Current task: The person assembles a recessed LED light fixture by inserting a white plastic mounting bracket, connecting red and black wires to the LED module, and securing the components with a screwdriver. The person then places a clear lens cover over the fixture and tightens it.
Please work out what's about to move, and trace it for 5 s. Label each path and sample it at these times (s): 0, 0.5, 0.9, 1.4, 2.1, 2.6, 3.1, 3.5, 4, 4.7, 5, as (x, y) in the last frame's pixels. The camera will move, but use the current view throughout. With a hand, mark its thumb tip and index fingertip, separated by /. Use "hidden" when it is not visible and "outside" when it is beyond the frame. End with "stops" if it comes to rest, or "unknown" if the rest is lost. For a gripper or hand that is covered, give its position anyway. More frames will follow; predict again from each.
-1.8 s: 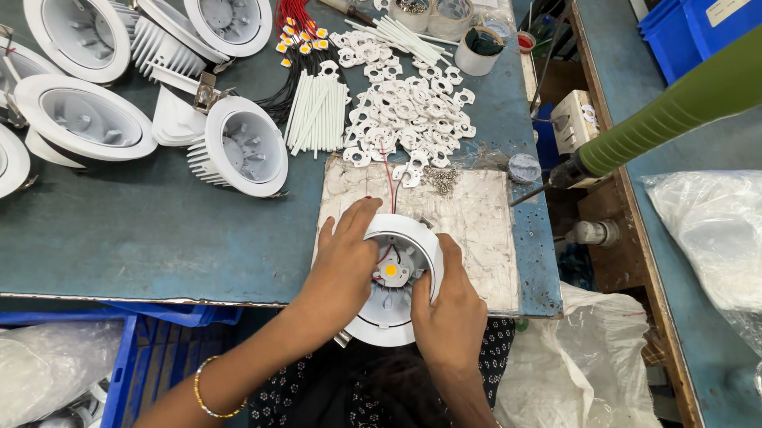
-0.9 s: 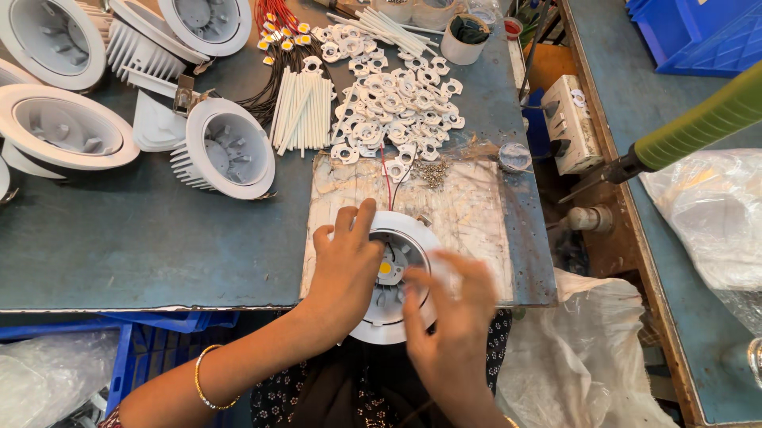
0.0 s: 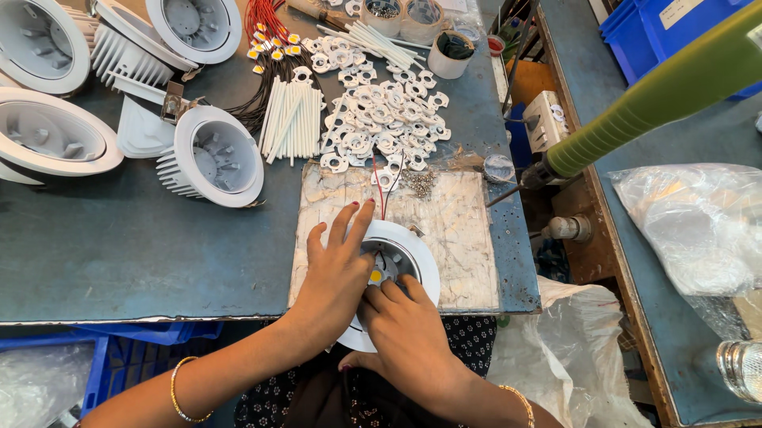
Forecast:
thin white wire sleeve tube: hidden hidden hidden hidden hidden hidden hidden hidden hidden (467, 189) (501, 186)
left hand: (364, 275)/(362, 266) (363, 276)/(360, 269) (367, 274)/(364, 263) (354, 287)/(357, 271) (354, 286)/(359, 267) (356, 288)/(356, 271) (361, 296)/(361, 279) (316, 170)/(320, 159) (326, 144)/(324, 137) (415, 251)/(415, 238) (370, 194)/(350, 195)
right hand: (344, 370)/(365, 305) (345, 360)/(362, 309) (384, 300)/(397, 279) (380, 300)/(380, 260) (386, 306)/(382, 263) (385, 305)/(379, 263) (386, 301)/(385, 257) (388, 294)/(382, 272) (427, 293)/(417, 275) (411, 265)/(400, 245) (465, 260)/(438, 252)

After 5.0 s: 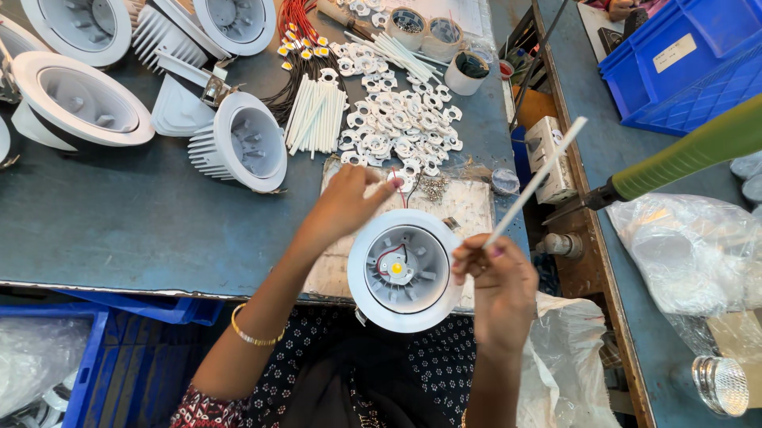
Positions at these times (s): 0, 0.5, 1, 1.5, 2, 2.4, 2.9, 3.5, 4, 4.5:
thin white wire sleeve tube: (535, 183) (555, 113) (514, 40) (497, 41) (491, 65) (506, 80) (496, 93) (499, 100) (502, 98) (503, 107)
left hand: (400, 185)/(377, 186) (431, 177)/(439, 181) (452, 136)/(462, 138) (453, 135)/(459, 138) (448, 140)/(455, 143) (451, 145)/(454, 148) (446, 142)/(448, 155) (439, 153)/(445, 161) (438, 152)/(445, 159) (437, 151)/(444, 154)
right hand: (495, 248)/(470, 239) (505, 164)/(500, 160) (491, 92)/(476, 81) (475, 108)/(459, 104) (465, 131)/(448, 126) (467, 131)/(444, 133) (464, 141)/(445, 140) (460, 153)/(445, 150) stops

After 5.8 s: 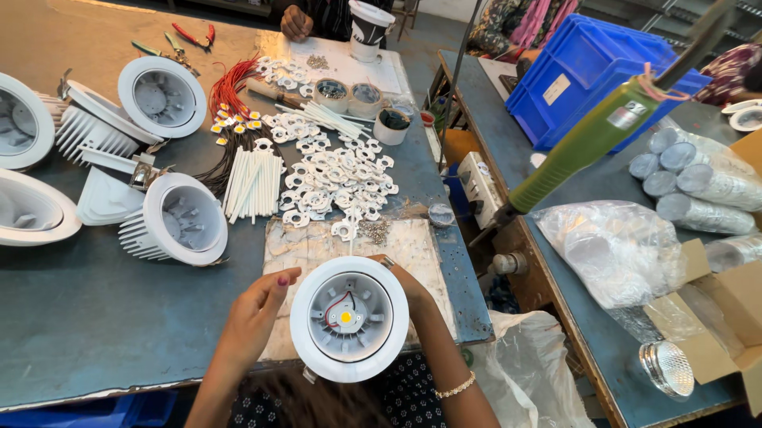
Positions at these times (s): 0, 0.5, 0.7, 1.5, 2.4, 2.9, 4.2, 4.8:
thin white wire sleeve tube: (352, 241) (360, 237) (365, 231) (358, 231) (352, 231) (350, 234) (363, 229) (351, 237)
left hand: (287, 280)/(298, 271) (314, 305)/(313, 281) (311, 305)/(313, 280) (311, 307)/(313, 282) (308, 305)/(310, 283) (306, 313)/(310, 286) (307, 309)/(310, 284) (310, 308)/(313, 284)
right hand: (358, 270)/(349, 275) (362, 244)/(353, 243) (356, 248)/(353, 249) (345, 251)/(343, 256) (354, 258)/(341, 260) (363, 276)/(348, 268) (372, 276)/(355, 267) (362, 280)/(345, 274)

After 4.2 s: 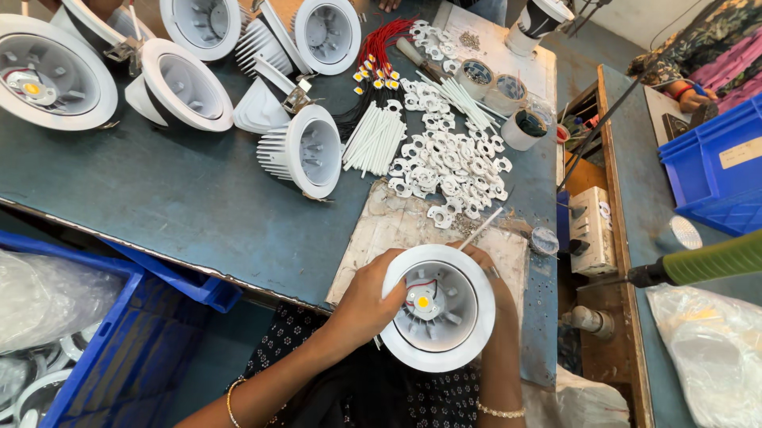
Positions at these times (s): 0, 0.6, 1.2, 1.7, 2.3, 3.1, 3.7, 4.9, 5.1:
thin white wire sleeve tube: (480, 229) (464, 232) (459, 232) (468, 236) (452, 228) (463, 232) (474, 230) (475, 234) (479, 235)
left hand: (402, 282)/(411, 260) (404, 283)/(413, 261) (406, 286)/(414, 264) (406, 283)/(412, 265) (404, 285)/(411, 265) (404, 287)/(412, 266) (408, 285)/(413, 265) (414, 293)/(431, 266) (419, 329)/(433, 314)
right hand: (470, 279)/(454, 262) (460, 279)/(442, 264) (452, 265)/(444, 259) (452, 275)/(442, 269) (454, 274)/(441, 266) (450, 281)/(435, 270) (458, 272)/(444, 256) (457, 269)/(444, 263) (457, 269)/(445, 264)

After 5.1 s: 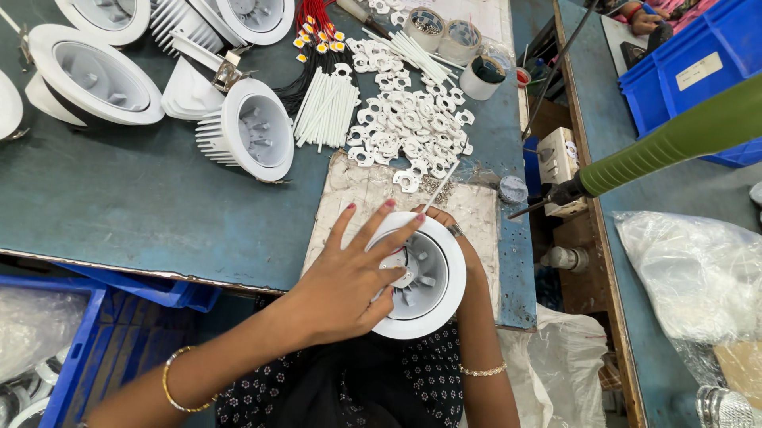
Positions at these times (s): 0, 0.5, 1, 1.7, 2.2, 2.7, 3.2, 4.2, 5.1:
thin white wire sleeve tube: (439, 188) (438, 193) (437, 194) (433, 197) (432, 193) (436, 191) (421, 193) stops
left hand: (386, 295)/(400, 278) (397, 307)/(385, 282) (405, 309)/(384, 294) (406, 309)/(385, 304) (404, 307)/(390, 287) (403, 303)/(396, 267) (404, 306)/(400, 268) (412, 305)/(404, 266) (409, 301)/(402, 269)

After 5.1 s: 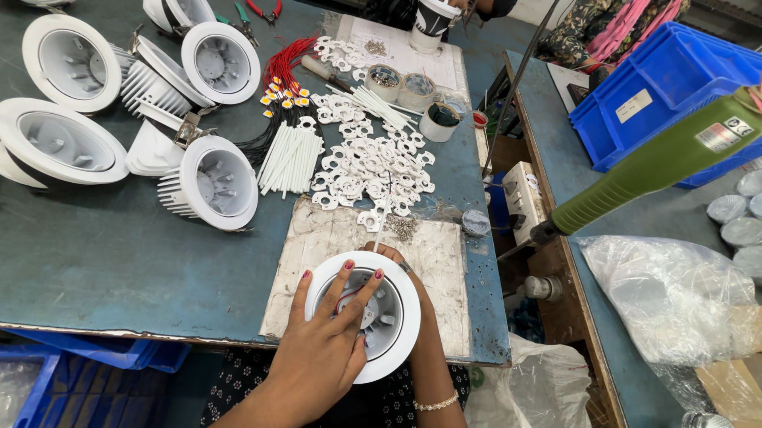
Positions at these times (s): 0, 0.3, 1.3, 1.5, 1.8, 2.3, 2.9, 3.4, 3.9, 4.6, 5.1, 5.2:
white round LED downlight fixture with wires: (361, 316) (360, 317) (360, 319) (361, 319) (360, 319) (365, 320) (341, 318) (339, 318) (355, 327) (359, 329) stops
left hand: (360, 342)/(355, 309) (360, 343)/(355, 309) (360, 345)/(356, 309) (361, 345)/(356, 312) (361, 346)/(356, 310) (365, 345)/(360, 307) (340, 349)/(344, 319) (339, 347)/(338, 318) (341, 307)/(325, 246) (324, 300)/(325, 247) (325, 299)/(330, 253) (325, 300)/(331, 254)
right hand: (380, 260)/(370, 254) (374, 260)/(365, 254) (377, 262)/(369, 265) (378, 261)/(368, 265) (378, 259)/(367, 263) (404, 262)/(376, 257) (383, 264)/(369, 266) (383, 262)/(369, 265) (376, 267)/(366, 261) (389, 277)/(367, 271) (381, 269)/(366, 264) (373, 269)/(367, 268)

